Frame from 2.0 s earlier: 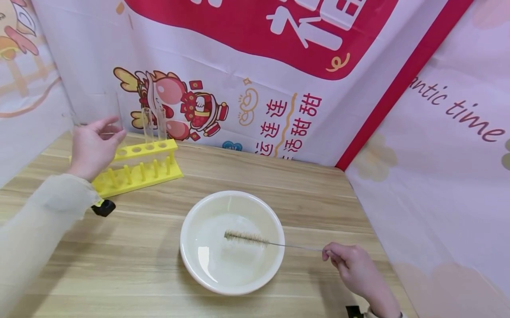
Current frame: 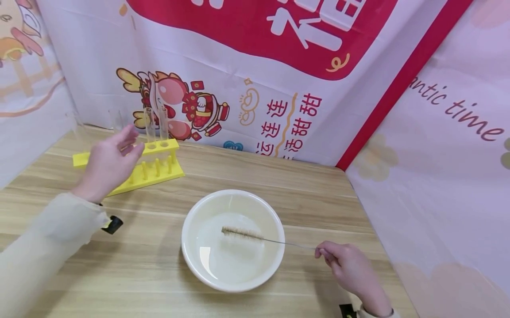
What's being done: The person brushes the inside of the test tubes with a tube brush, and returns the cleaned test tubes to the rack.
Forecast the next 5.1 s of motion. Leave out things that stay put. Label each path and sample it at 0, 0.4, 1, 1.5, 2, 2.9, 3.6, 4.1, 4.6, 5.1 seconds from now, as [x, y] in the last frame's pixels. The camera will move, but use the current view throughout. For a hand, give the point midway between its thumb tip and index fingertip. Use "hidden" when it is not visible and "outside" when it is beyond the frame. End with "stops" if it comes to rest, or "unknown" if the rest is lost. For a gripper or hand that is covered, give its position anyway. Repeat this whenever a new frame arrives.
wire tube brush with tan bristles: [265, 239] [253, 240] [240, 247] [248, 244] [264, 229] [267, 229] [260, 227] [249, 226] [239, 222] [228, 225]
clear glass test tube: [151, 140] [151, 140] [152, 138] [151, 119] [171, 138] [170, 200] [170, 203] [175, 209] [177, 208] [189, 213]
left hand: [136, 133] [147, 134] [151, 133] [151, 119] [178, 139] [172, 205] [176, 209] [180, 209] [182, 207] [196, 215]
right hand: [316, 253] [302, 251] [285, 250] [298, 249] [311, 246] [316, 248] [310, 242] [301, 235] [291, 231] [278, 235]

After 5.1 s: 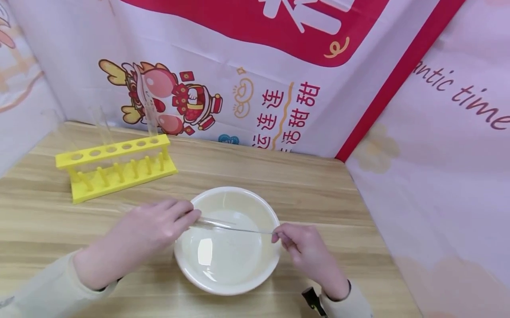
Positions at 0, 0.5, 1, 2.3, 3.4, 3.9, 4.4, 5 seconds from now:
wire tube brush with tan bristles: [221, 227] [204, 224] [199, 220] [204, 221] [218, 224] [229, 226] [236, 228] [240, 231]
clear glass test tube: [178, 216] [192, 219] [188, 217] [186, 217] [179, 217] [177, 217] stops
left hand: [185, 219] [203, 214] [199, 217] [194, 221] [185, 223] [182, 223] stops
right hand: [274, 236] [259, 236] [255, 220] [260, 229] [279, 236] [289, 241] [295, 244] [302, 248]

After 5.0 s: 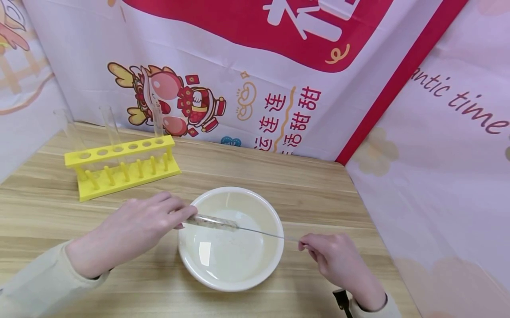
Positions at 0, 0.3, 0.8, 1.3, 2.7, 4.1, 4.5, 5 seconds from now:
wire tube brush with tan bristles: [243, 229] [244, 229] [245, 227] [237, 233] [210, 224] [222, 230] [229, 229] [236, 230]
clear glass test tube: [181, 216] [180, 216] [181, 214] [189, 218] [197, 220] [188, 219] [182, 218] [178, 215]
left hand: [185, 219] [184, 220] [185, 210] [196, 215] [204, 222] [191, 224] [188, 220] [184, 217]
right hand: [304, 246] [304, 246] [305, 248] [298, 253] [261, 230] [278, 241] [285, 243] [294, 247]

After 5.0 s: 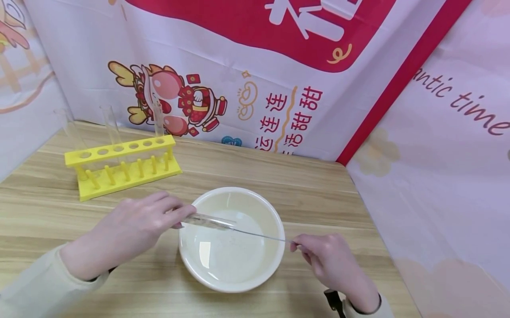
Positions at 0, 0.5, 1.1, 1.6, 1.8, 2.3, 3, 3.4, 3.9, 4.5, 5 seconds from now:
wire tube brush with tan bristles: [237, 231] [243, 231] [245, 229] [244, 232] [243, 231] [231, 239] [215, 233] [206, 232] stops
clear glass test tube: [179, 216] [177, 215] [174, 213] [172, 216] [172, 215] [178, 225] [187, 225] [193, 226] stops
left hand: [185, 218] [182, 217] [179, 215] [177, 218] [176, 215] [185, 221] [192, 224] [195, 223] [198, 225] stops
right hand: [295, 248] [304, 249] [302, 243] [308, 240] [306, 242] [297, 248] [278, 246] [270, 245] [270, 243] [263, 232] [270, 231]

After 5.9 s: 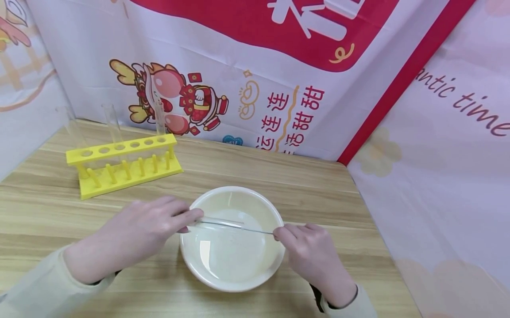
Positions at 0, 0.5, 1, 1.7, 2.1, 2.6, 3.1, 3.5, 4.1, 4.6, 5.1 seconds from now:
wire tube brush with tan bristles: [218, 224] [226, 224] [231, 224] [235, 222] [235, 221] [238, 221] [256, 224] [281, 233] [279, 238] [276, 241] [275, 242]
clear glass test tube: [186, 217] [183, 216] [180, 214] [175, 209] [174, 208] [170, 207] [158, 204] [137, 196] [144, 195] [142, 159] [141, 110]
left hand: [192, 222] [188, 219] [187, 216] [184, 211] [183, 210] [177, 212] [165, 207] [152, 201] [159, 200] [166, 160] [143, 105]
right hand: [279, 233] [287, 239] [293, 242] [294, 241] [297, 241] [297, 240] [310, 240] [330, 249] [331, 256] stops

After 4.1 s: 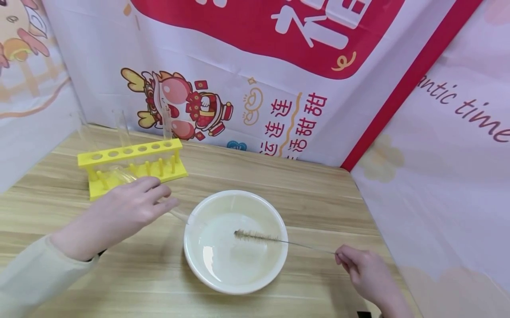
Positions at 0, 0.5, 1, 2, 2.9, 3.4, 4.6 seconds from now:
wire tube brush with tan bristles: [281, 241] [278, 244] [277, 245] [275, 246] stops
clear glass test tube: [151, 195] [150, 161] [150, 115] [154, 119] [156, 135] [156, 140] [156, 140]
left hand: [165, 201] [172, 163] [152, 110] [153, 117] [156, 130] [156, 132] [168, 118]

